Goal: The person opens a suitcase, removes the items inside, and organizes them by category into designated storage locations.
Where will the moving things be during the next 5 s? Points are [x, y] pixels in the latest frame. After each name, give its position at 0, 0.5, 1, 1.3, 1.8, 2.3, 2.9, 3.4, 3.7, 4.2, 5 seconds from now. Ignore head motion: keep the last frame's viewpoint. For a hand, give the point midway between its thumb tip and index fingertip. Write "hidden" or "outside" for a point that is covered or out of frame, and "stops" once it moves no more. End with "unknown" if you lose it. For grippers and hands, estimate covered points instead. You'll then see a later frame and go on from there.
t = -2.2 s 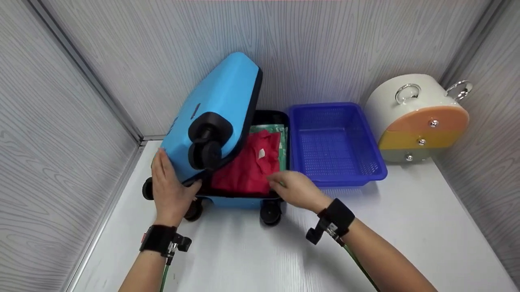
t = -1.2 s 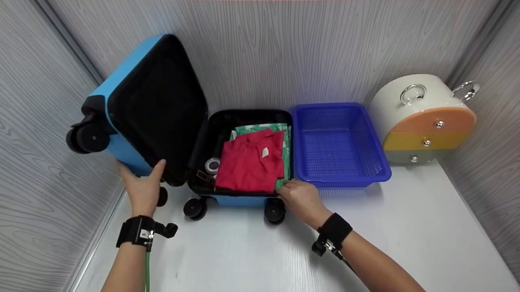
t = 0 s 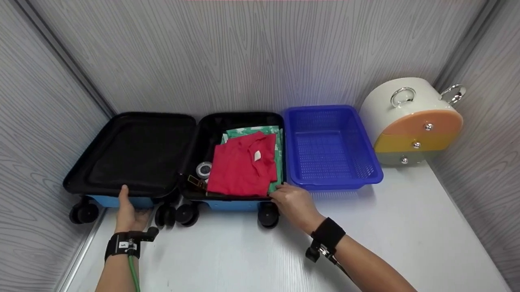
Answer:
left hand: [126, 186] [126, 190] [136, 172] [217, 178] [231, 186] [231, 186] unknown
right hand: [267, 194] [268, 193] [268, 194] [270, 191] [311, 177] [307, 178] [307, 182] [301, 177] [275, 165] [261, 159] [263, 156]

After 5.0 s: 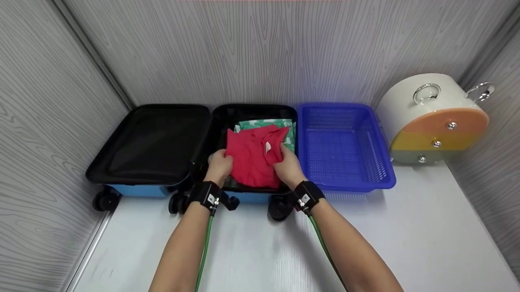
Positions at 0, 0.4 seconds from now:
folded red shirt: [255, 156] [269, 145]
left hand: [228, 148] [245, 132]
right hand: [276, 149] [291, 138]

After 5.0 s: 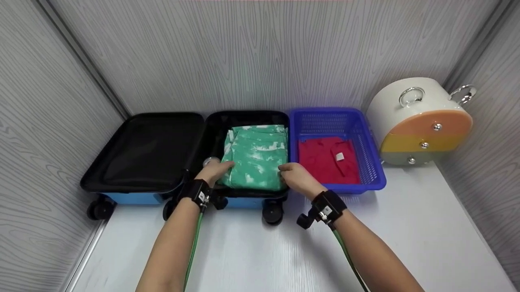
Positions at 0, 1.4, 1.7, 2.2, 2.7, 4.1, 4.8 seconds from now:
folded green and white garment: [255, 157] [252, 155] [254, 152] [270, 138] [306, 134] [330, 151] [329, 151]
left hand: [224, 159] [227, 161] [230, 157] [247, 147] [282, 147] [309, 163] [311, 170]
right hand: [277, 166] [276, 152] [277, 150] [296, 142] [333, 141] [357, 154] [349, 155]

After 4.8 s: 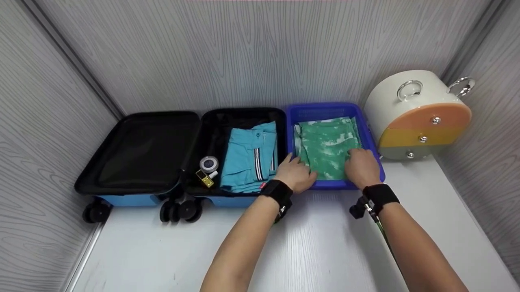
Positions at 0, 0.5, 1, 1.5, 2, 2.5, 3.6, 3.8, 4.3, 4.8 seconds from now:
folded green and white garment: [327, 148] [336, 153] stops
folded turquoise shorts with stripes: [249, 158] [249, 158] [249, 158] [249, 158] [251, 158] [250, 159] [258, 136] [270, 130] [303, 132] [322, 138]
left hand: [309, 167] [294, 149] [241, 144] [223, 159] [221, 164] [225, 162] [229, 137] [240, 133] [272, 137] [291, 142]
right hand: [347, 151] [345, 152] [311, 138] [269, 148] [268, 155] [259, 164] [280, 144] [293, 140] [326, 141] [346, 145]

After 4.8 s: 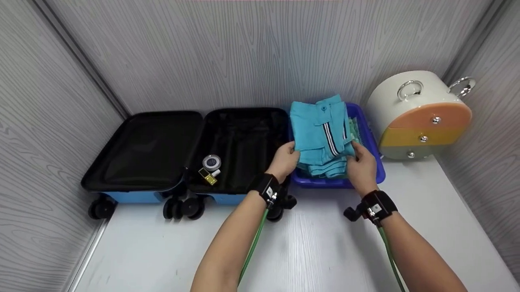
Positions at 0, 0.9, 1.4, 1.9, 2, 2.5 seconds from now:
left hand: [292, 141] [311, 159] [301, 173] [256, 181] [251, 179] unknown
right hand: [347, 144] [351, 153] [329, 166] [323, 171] [322, 170] unknown

